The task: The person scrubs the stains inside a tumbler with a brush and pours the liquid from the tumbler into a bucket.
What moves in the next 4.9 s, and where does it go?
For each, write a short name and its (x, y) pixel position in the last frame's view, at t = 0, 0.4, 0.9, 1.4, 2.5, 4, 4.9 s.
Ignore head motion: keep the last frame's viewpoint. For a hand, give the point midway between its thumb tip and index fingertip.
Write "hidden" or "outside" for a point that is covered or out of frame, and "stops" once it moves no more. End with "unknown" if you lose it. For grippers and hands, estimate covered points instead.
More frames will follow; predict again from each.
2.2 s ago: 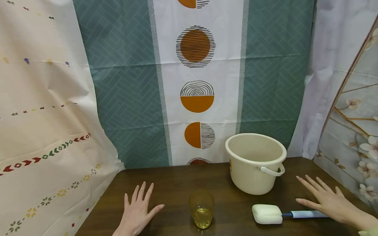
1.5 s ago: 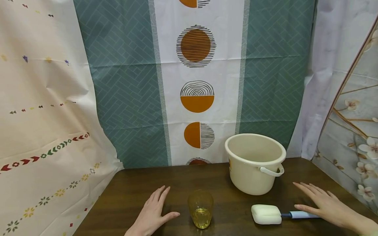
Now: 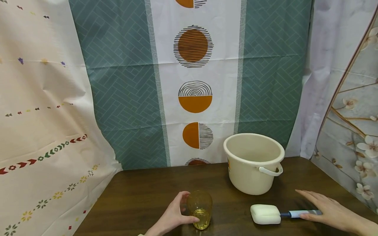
blue-handled sponge brush: (289, 214) (289, 214) (289, 214) (289, 214) (288, 213) (282, 195) (266, 187)
right hand: (298, 202) (300, 207) (301, 212) (301, 214) (302, 218) (292, 197) (277, 188)

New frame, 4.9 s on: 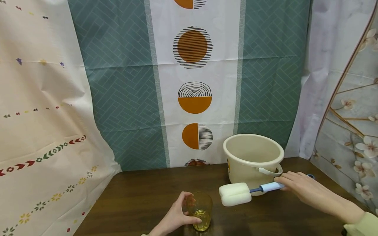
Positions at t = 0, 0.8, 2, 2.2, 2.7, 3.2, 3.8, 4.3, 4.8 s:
blue-handled sponge brush: (266, 187) (256, 185) (238, 180) (236, 180) (230, 180) (225, 181) (219, 182) (215, 183) (211, 184)
right hand: (277, 188) (267, 184) (245, 176) (244, 176) (237, 176) (233, 173) (224, 172) (218, 172) (212, 175)

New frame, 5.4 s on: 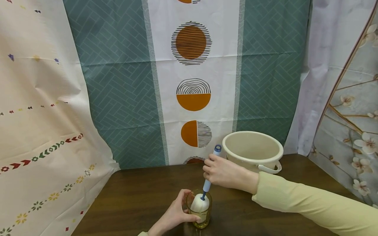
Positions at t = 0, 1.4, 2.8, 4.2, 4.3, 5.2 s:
right hand: (208, 174) (207, 175) (207, 172) (209, 170) (208, 171) (214, 167)

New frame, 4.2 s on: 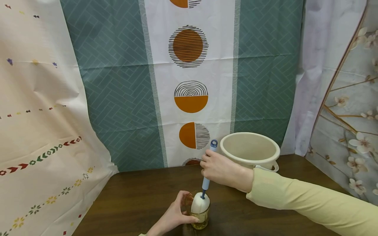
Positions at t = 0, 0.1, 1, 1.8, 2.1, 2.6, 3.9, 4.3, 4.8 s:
right hand: (206, 171) (206, 171) (211, 168) (212, 166) (213, 165) (211, 167) (213, 168) (209, 171) (207, 174)

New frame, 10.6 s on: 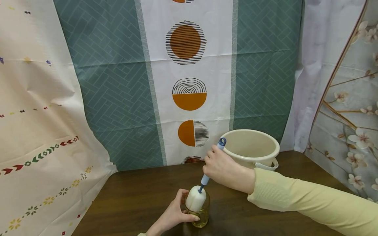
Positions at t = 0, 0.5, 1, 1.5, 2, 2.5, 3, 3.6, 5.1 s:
blue-handled sponge brush: (206, 178) (206, 176) (206, 176) (208, 176) (209, 178) (209, 178) (206, 179) (204, 184) (205, 186)
right hand: (209, 167) (209, 166) (210, 166) (212, 166) (212, 167) (212, 168) (209, 169) (206, 175) (208, 178)

